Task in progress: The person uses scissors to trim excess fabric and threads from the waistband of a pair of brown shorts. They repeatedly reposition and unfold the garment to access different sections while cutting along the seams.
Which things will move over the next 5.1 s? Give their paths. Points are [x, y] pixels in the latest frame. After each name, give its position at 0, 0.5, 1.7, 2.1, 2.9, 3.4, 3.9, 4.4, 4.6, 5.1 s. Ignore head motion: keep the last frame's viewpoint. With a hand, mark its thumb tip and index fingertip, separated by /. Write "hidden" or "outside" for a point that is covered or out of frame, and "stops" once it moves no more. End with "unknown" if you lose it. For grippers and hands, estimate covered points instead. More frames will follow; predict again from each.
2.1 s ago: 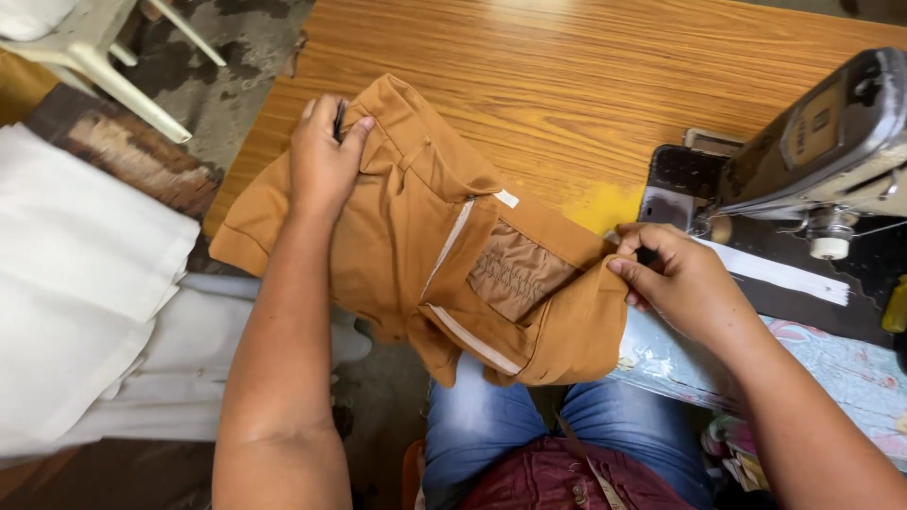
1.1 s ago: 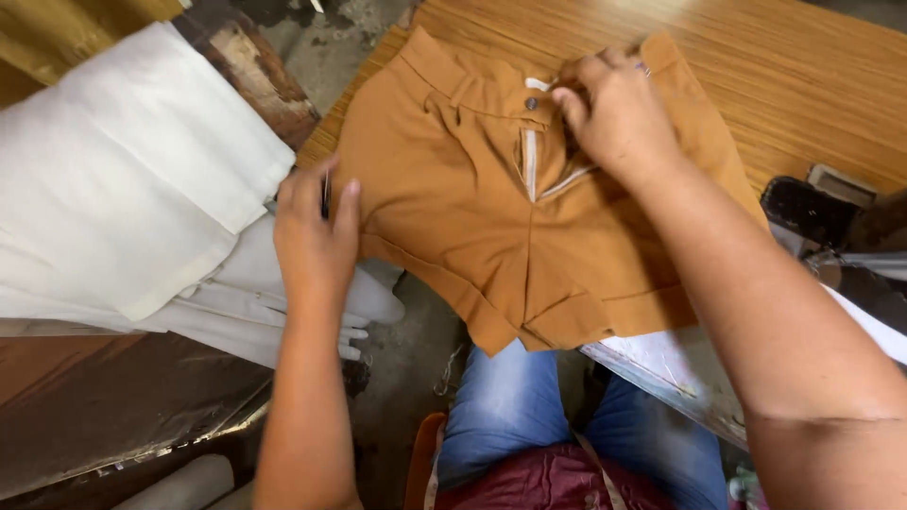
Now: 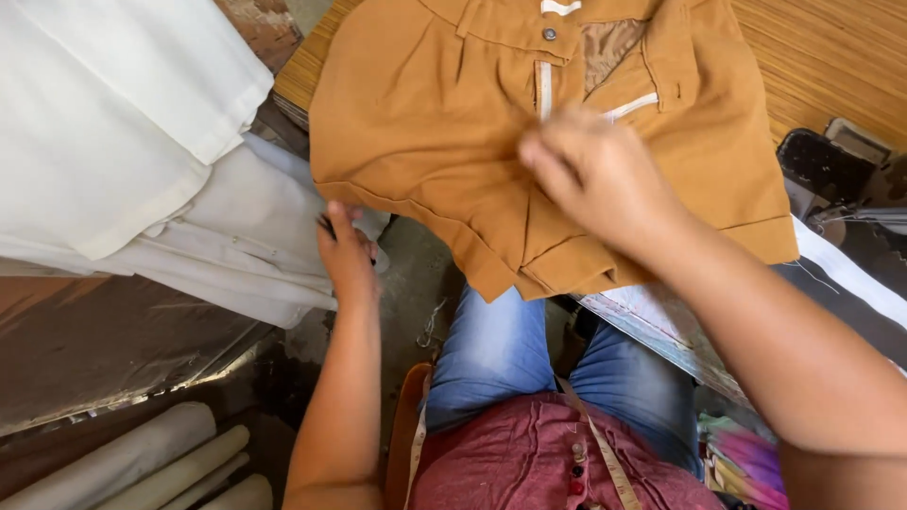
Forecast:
brown shorts: [546, 142] [541, 148] [538, 163] [524, 157] outside [553, 106] [553, 117] [560, 119] [567, 109] [655, 221]
small black thread snips: [327, 227] [485, 295] [495, 28] [486, 10] [441, 170] [413, 267] [403, 280] [401, 282] [369, 250] [424, 178]
left hand: [333, 210]/[350, 212] [481, 291]/[487, 255] [498, 50]/[508, 23] [492, 38]/[485, 27] outside [410, 268]/[429, 236] [416, 272]/[417, 241] [413, 272]/[417, 243] [393, 232]/[391, 217] outside
right hand: [531, 155]/[543, 162] [510, 322]/[491, 320] [658, 45]/[614, 43] [560, 24]/outside unknown

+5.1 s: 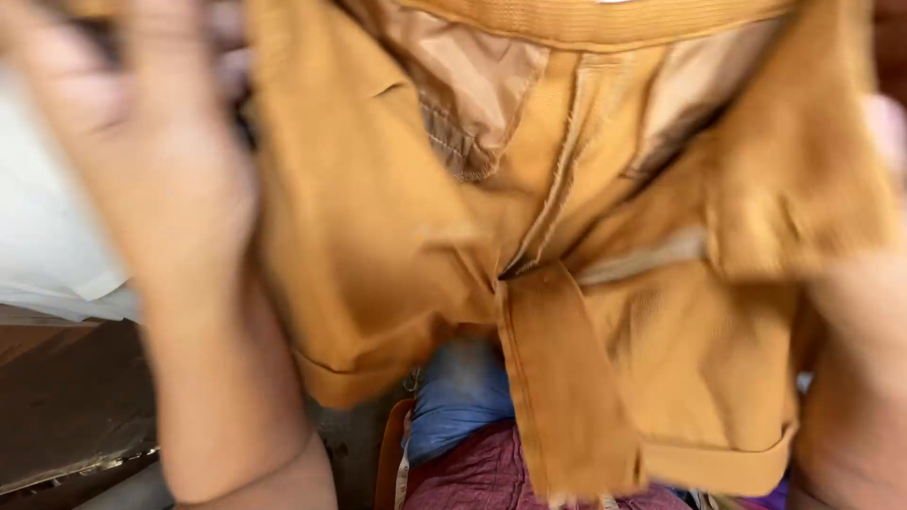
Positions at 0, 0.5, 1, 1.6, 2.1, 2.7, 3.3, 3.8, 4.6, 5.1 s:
brown shorts: [553, 234] [528, 228] [536, 219] [543, 215] [546, 215] [550, 218] [563, 215] [545, 218] [554, 221] [540, 230]
small black thread snips: [392, 221] [430, 173] [489, 233] [488, 194] [478, 142] [490, 134] [518, 171] [458, 158] [414, 137] [451, 241]
left hand: outside [425, 173]/[430, 151] [477, 229]/[501, 210] [508, 191]/[500, 175] [514, 134]/[503, 82] [529, 127]/[514, 68] [555, 167]/[545, 103] [472, 153]/[474, 116] [443, 125]/[444, 104] [419, 293]/[431, 289]
right hand: [717, 146]/[820, 64] [552, 170]/[544, 155] [543, 199]/[533, 209] [547, 211]/[546, 196] [572, 206]/[592, 212] [574, 228]/[588, 226] [578, 152]/[570, 138] [566, 183]/[581, 199] [571, 162]/[566, 160] [539, 157]/[534, 160]

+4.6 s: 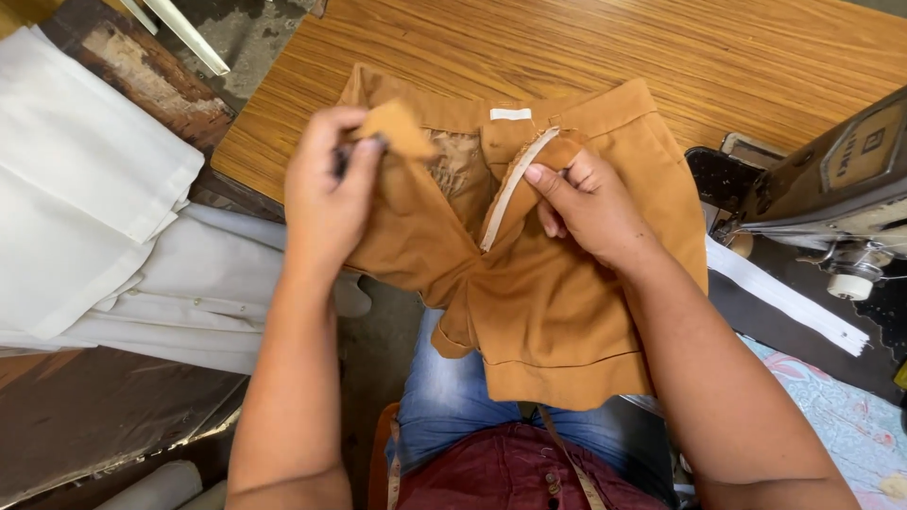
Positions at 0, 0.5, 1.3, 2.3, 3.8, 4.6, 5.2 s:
brown shorts: [510, 238] [487, 255] [496, 273] [501, 265] [509, 266] [521, 260] [517, 258]
small black thread snips: [342, 159] [391, 271] [466, 439] [444, 440] [455, 440] [352, 212] [352, 203]
left hand: [374, 141]/[373, 118] [349, 336]/[362, 331] [455, 422]/[478, 417] [430, 425]/[463, 415] [433, 435]/[465, 426] [365, 194]/[379, 176] [368, 186]/[382, 153]
right hand: [528, 169]/[525, 167] [490, 167]/[487, 169] [438, 190]/[454, 183] [457, 245]/[499, 221] [475, 219]/[481, 228] [478, 217]/[474, 211] [472, 220]/[459, 208]

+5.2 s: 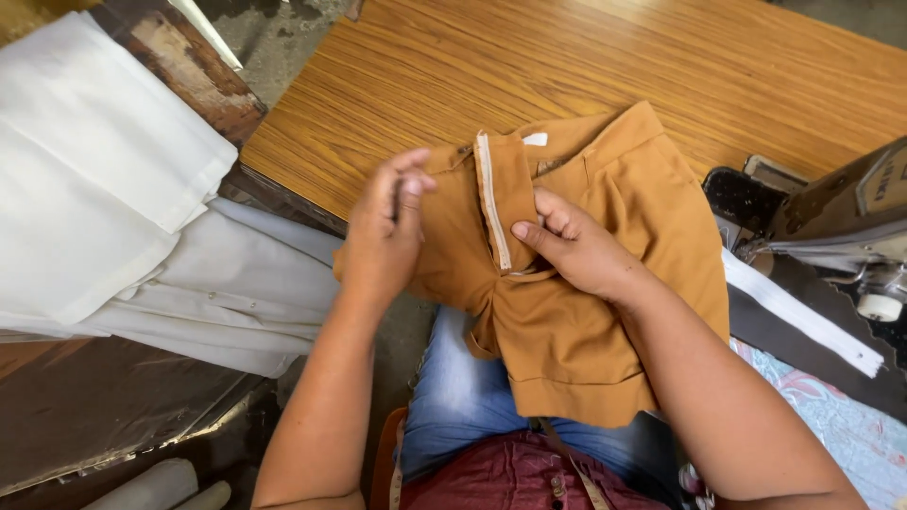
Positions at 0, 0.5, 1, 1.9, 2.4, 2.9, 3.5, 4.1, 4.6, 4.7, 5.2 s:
brown shorts: [553, 262] [548, 267] [552, 266] [559, 271] [565, 267] [585, 256] [607, 260] [611, 267] [605, 270] [604, 270] [590, 265]
small black thread snips: [397, 200] [455, 180] [449, 170] [479, 136] [520, 242] [545, 269] [575, 223] [566, 232] [550, 232] [545, 232] [555, 260]
left hand: [413, 184]/[429, 153] [495, 185]/[486, 181] [483, 157]/[481, 173] [493, 135]/[484, 106] [551, 242]/[522, 227] [558, 259]/[559, 246] [606, 210]/[606, 195] [600, 216]/[602, 209] [591, 208]/[594, 208] [586, 207]/[589, 208] [576, 260]/[575, 240]
right hand: [510, 223]/[498, 211] [515, 218]/[506, 200] [501, 258]/[493, 238] [560, 222]/[554, 211] [540, 209]/[554, 217] [598, 186]/[595, 177] [623, 184]/[617, 177] [616, 195]/[605, 207] [597, 214]/[593, 206] [596, 212]/[594, 208] [610, 199]/[613, 197]

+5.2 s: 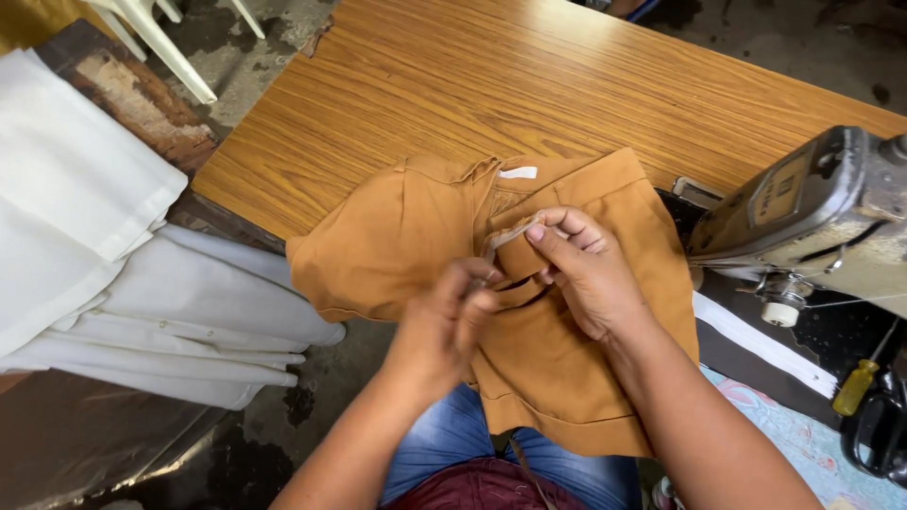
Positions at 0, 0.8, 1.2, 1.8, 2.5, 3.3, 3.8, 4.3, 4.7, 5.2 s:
small black thread snips: [471, 288] [504, 254] [502, 256] [496, 255] [497, 258] [480, 277] [448, 265] [467, 265] [463, 259] [490, 286]
left hand: [488, 287]/[492, 267] [493, 262]/[516, 283] [493, 263]/[510, 288] [487, 263]/[503, 291] [491, 268]/[499, 282] [517, 281]/[498, 259] [489, 260]/[470, 248] [487, 263]/[484, 260] [493, 256]/[488, 242] [509, 294]/[493, 275]
right hand: [528, 227]/[531, 225] [521, 248]/[522, 256] [527, 247]/[524, 250] [514, 255]/[510, 257] [513, 254]/[507, 257] [516, 252]/[512, 252] [512, 258]/[513, 258] stops

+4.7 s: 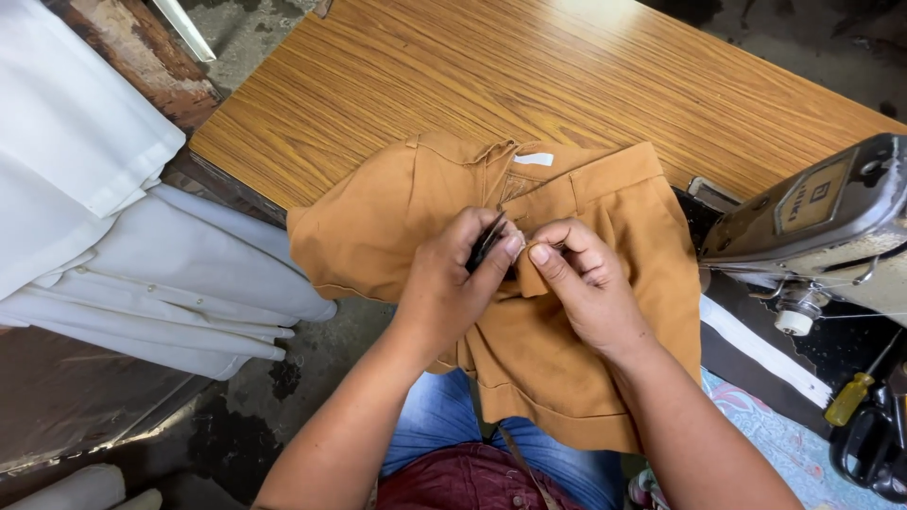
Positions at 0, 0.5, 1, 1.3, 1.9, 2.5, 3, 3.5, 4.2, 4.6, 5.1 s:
small black thread snips: [485, 242] [508, 272] [506, 271] [508, 268] [485, 260] [486, 244] [484, 265] [499, 268] [501, 265] [497, 265] [419, 214]
left hand: [516, 241]/[512, 227] [528, 282]/[511, 261] [525, 279]/[507, 259] [528, 272]/[509, 256] [517, 265]/[502, 238] [510, 234]/[507, 242] [497, 275]/[488, 250] [517, 273]/[498, 257] [518, 268]/[501, 255] [515, 268]/[504, 259] [440, 198]/[443, 211]
right hand: [539, 247]/[535, 248] [536, 245]/[532, 248] [537, 249]/[530, 251] [534, 252]/[531, 256] [531, 252]/[527, 255] [523, 258]/[516, 243] [528, 245]/[524, 242] [518, 247]/[514, 241] [520, 250]/[517, 246] [518, 248]/[512, 247] [510, 262]/[509, 266]

